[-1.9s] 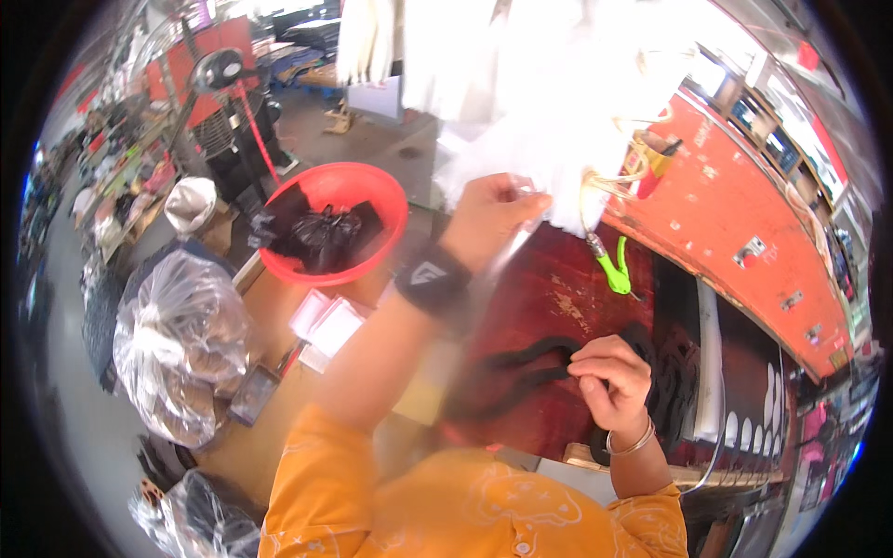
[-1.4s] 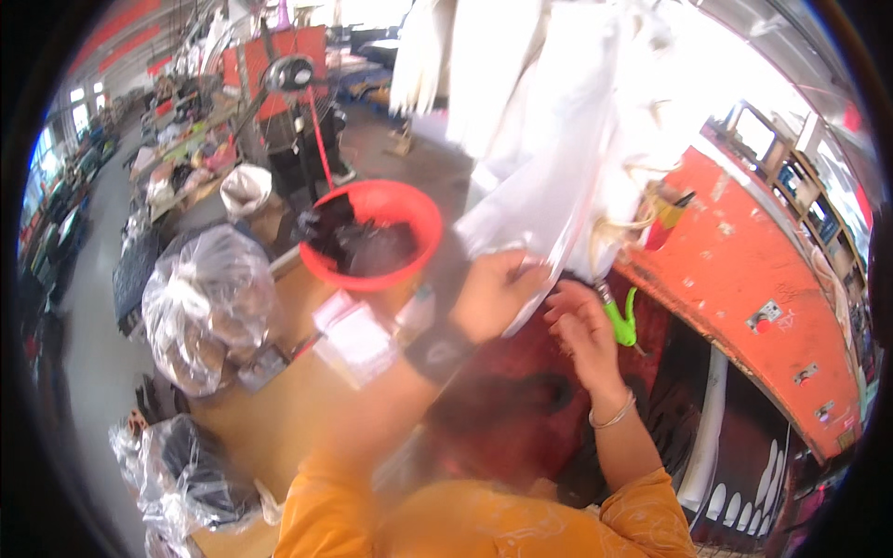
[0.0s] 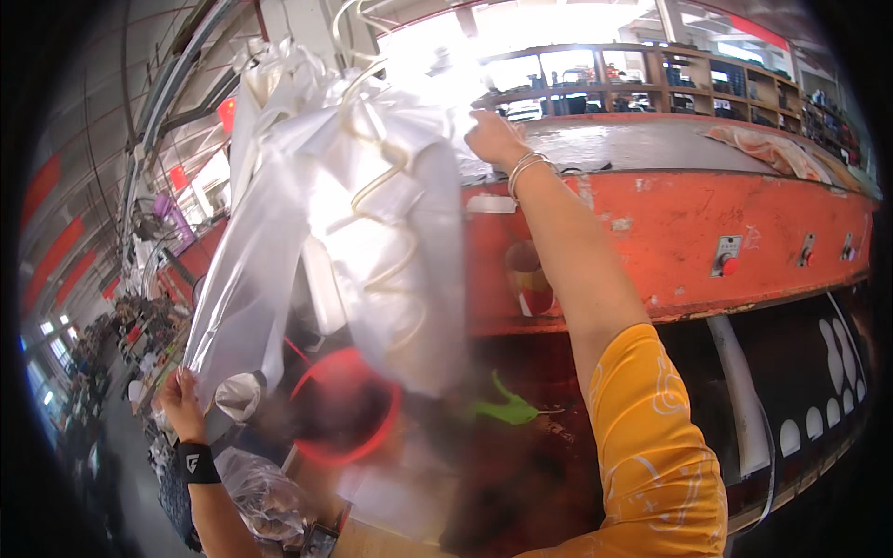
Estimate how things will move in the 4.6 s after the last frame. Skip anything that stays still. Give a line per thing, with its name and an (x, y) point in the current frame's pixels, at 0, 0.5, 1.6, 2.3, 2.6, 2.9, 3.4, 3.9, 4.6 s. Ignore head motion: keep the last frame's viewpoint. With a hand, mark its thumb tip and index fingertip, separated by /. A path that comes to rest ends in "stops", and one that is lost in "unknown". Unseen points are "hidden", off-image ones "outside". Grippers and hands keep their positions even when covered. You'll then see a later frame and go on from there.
clear plastic bag: (251, 272) (242, 279) (387, 539) outside outside outside outside outside outside
left hand: (183, 370)/(191, 378) (170, 376)/(178, 384) (352, 552)/(354, 530) outside outside outside outside outside outside
right hand: (470, 131)/(473, 112) (487, 134)/(507, 107) outside outside outside outside outside outside (272, 555)/(256, 556)

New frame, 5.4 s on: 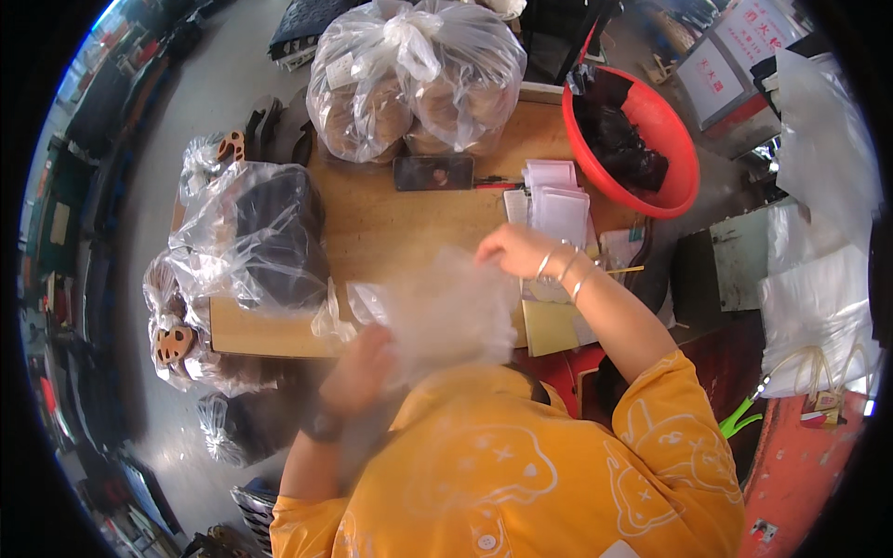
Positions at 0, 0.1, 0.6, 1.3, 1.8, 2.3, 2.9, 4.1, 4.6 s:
clear plastic bag: (440, 314) (436, 304) (413, 290) (429, 278) (416, 284) (418, 288) (408, 252) (382, 285) (393, 305)
thin stack of black sole-shaped cutouts: (635, 406) (635, 406) (635, 406) (635, 406) (635, 406) (635, 406) (607, 408) (389, 305) (391, 314)
left hand: (391, 350)/(393, 337) (382, 310)/(384, 305) (329, 240)/(329, 245) (419, 337)/(418, 325) (385, 271)/(382, 268) (404, 271)/(405, 269) (458, 272)/(456, 262) (358, 327)/(351, 314) (355, 327)/(340, 317)
right hand: (497, 266)/(478, 264) (487, 257)/(478, 239) (457, 301)/(455, 297) (449, 281)/(447, 281) (415, 280)/(408, 271) (681, 367)/(687, 341) (633, 417)/(647, 401) (408, 288)/(400, 282) (416, 297)/(416, 292)

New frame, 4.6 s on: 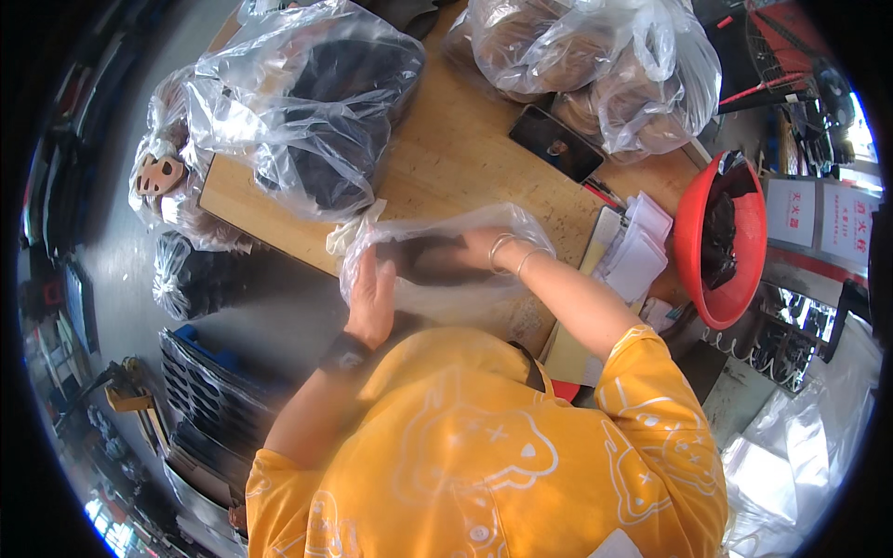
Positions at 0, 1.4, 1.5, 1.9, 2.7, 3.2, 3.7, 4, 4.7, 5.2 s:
clear plastic bag: (440, 258) (464, 282) (483, 271) (465, 255) (456, 209) stops
thin stack of black sole-shaped cutouts: (426, 259) (474, 283) (496, 278) (486, 259) (479, 230) stops
thick stack of black sole-shaped cutouts: (554, 541) (554, 541) (554, 541) (554, 541) (554, 541) (554, 541) (550, 524) (557, 522) outside outside
left hand: (389, 269)/(372, 241) (357, 312)/(364, 269) (445, 337)/(465, 320) (484, 263)/(497, 244) (425, 205)/(437, 200) (547, 364)/(549, 346) (568, 519)/(595, 506) (568, 518)/(595, 512) outside outside
right hand: (461, 256)/(461, 247) (531, 321)/(527, 303) (527, 317)/(526, 301) (550, 278)/(574, 247) (550, 427)/(577, 408) (567, 557)/outside (571, 524)/(578, 519) (575, 522)/(600, 525) outside outside/(649, 557)

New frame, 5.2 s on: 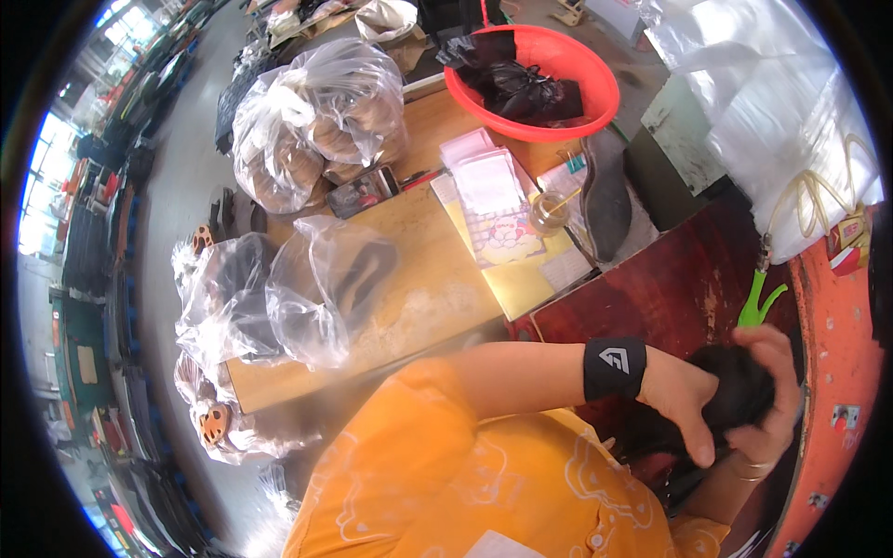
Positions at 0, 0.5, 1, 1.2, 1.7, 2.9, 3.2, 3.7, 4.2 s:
thick stack of black sole-shaped cutouts: (712, 402) (710, 313) (720, 311) (689, 269) (719, 336) (676, 342) (665, 338) (671, 341) (676, 334)
green air blow gun: (756, 307) (766, 325) (775, 342) (778, 349) (765, 392) (754, 460) (779, 429) (749, 442) (764, 402)
left hand: (695, 472)/(715, 443) (751, 403)/(742, 352) (747, 399)/(757, 331) (738, 361)/(730, 277) (737, 436)/(756, 372) (614, 268)/(673, 286) (601, 261)/(663, 277) (609, 269)/(659, 281) (598, 263)/(662, 283)
right hand: (738, 447)/(763, 340) (757, 270)/(770, 247) (762, 302)/(775, 280) (772, 343)/(795, 312) (757, 374)/(774, 337) (773, 459)/(804, 417) (806, 419)/(792, 404) (768, 416)/(766, 418) (796, 355)/(783, 358)

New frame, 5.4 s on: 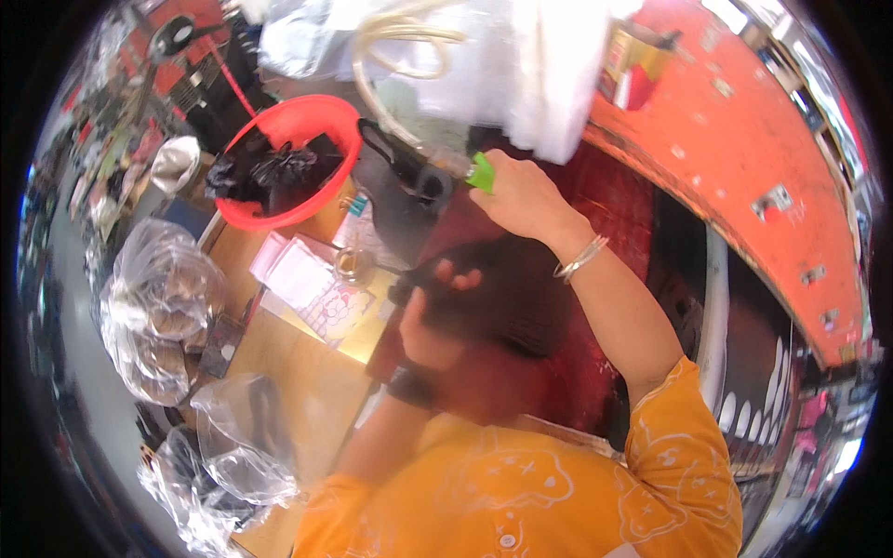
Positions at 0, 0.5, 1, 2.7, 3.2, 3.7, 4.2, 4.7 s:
green air blow gun: (481, 174) (559, 195) stops
single black sole-shaped cutout: (407, 165) (407, 165) (407, 165) (373, 272) (230, 265) (286, 355) (428, 267) (416, 339)
left hand: (411, 291)/(448, 265) (436, 303)/(455, 281) (368, 300)/(380, 290) (384, 257)/(381, 252) (236, 248)/(225, 251) (356, 323)/(344, 266) (311, 246)/(352, 197) (425, 214)/(430, 145)
right hand: (482, 192)/(496, 164) (518, 233)/(528, 184) (488, 217)/(480, 200) (540, 292)/(529, 271) (491, 295)/(475, 272) (372, 273)/(370, 274) (479, 210)/(464, 210) (434, 266)/(425, 225)

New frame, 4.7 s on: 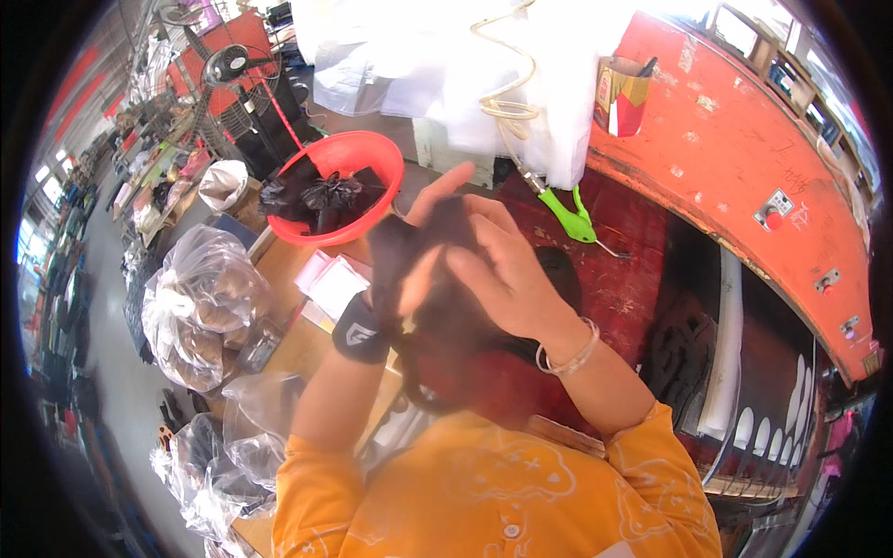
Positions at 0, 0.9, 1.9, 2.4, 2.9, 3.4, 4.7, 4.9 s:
thick stack of black sole-shaped cutouts: (530, 300) (504, 314) (547, 317) (555, 341) (506, 334) (555, 208) (467, 321) (472, 318)
green air blow gun: (571, 218) (571, 218) (571, 218) (571, 218) (571, 218) hidden (531, 249) (549, 238)
left hand: (443, 213)/(450, 167) (422, 283)/(431, 288) (475, 332)/(451, 274) (498, 457)/(542, 395) (518, 382)/(537, 354) (585, 261)/(602, 201) (386, 312)/(424, 303) (427, 355)/(487, 292)
right hand: (448, 249)/(443, 221) (480, 303)/(478, 278) (535, 297)/(518, 279) (483, 325)/(476, 310) (503, 359)/(482, 271) (567, 227)/(580, 193) (520, 250)/(528, 238) (533, 222)/(528, 196)

